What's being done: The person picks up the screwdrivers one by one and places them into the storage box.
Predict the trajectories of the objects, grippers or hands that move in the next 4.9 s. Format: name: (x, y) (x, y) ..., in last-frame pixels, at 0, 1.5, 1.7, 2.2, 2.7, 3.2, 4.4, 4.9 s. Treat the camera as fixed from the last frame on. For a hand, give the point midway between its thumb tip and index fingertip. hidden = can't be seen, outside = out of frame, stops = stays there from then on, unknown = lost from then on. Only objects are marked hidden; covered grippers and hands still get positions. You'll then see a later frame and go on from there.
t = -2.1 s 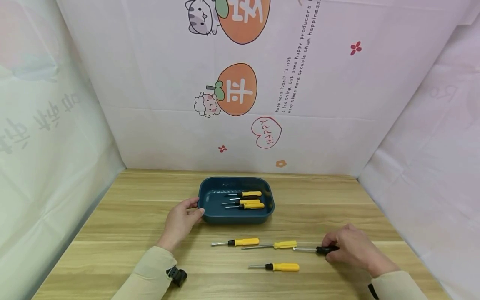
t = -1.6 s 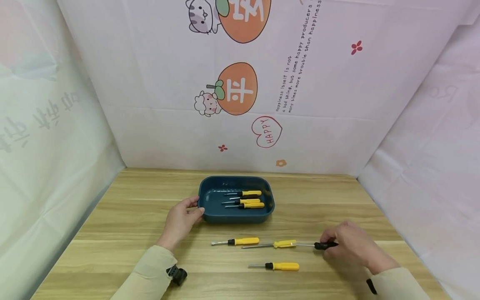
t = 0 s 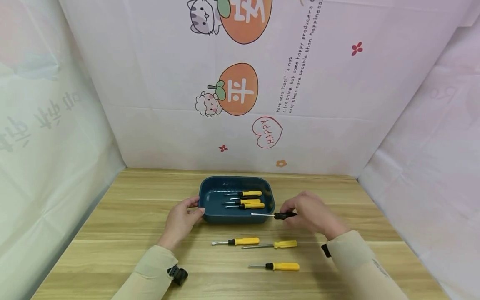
black-handled screwdriver: (276, 216) (246, 202) (245, 203) (243, 206) (242, 208) (242, 209) stops
right hand: (287, 220) (255, 205) (254, 205) (252, 207) stops

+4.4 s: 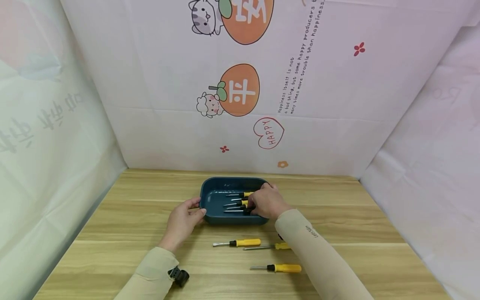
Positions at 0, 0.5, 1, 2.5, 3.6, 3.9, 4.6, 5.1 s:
right hand: (254, 212) (254, 211) (254, 211) (265, 206) (285, 222) (288, 230) (290, 241) (290, 245)

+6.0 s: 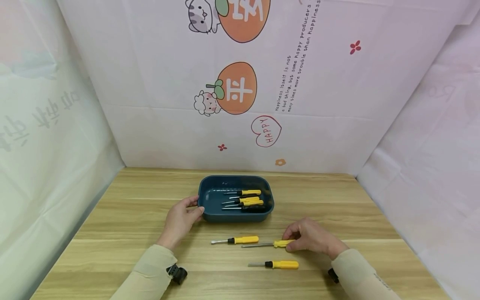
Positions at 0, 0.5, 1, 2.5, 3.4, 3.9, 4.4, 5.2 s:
long all-yellow-handled screwdriver: (273, 244) (274, 245) (275, 242) (258, 215) (245, 204) (242, 205) (241, 208) (242, 211)
right hand: (289, 246) (290, 246) (291, 243) (276, 216) (261, 205) (258, 207) (256, 208) (258, 211)

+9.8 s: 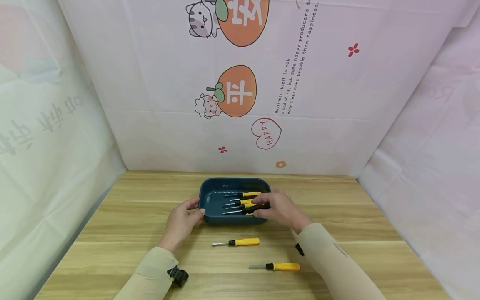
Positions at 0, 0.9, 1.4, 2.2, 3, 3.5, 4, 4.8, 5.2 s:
right hand: (258, 209) (258, 218) (255, 224) (253, 237) (253, 243) stops

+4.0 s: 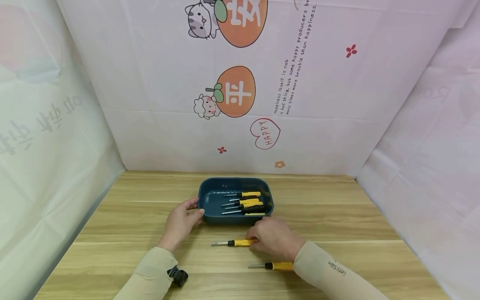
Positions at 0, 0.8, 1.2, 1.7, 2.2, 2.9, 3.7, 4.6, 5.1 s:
yellow flathead screwdriver with black collar: (235, 243) (234, 246) (234, 241) (238, 229) (241, 217) (243, 208) (243, 206) (243, 210) (244, 212)
right hand: (253, 244) (253, 246) (253, 242) (257, 232) (259, 222) (260, 213) stops

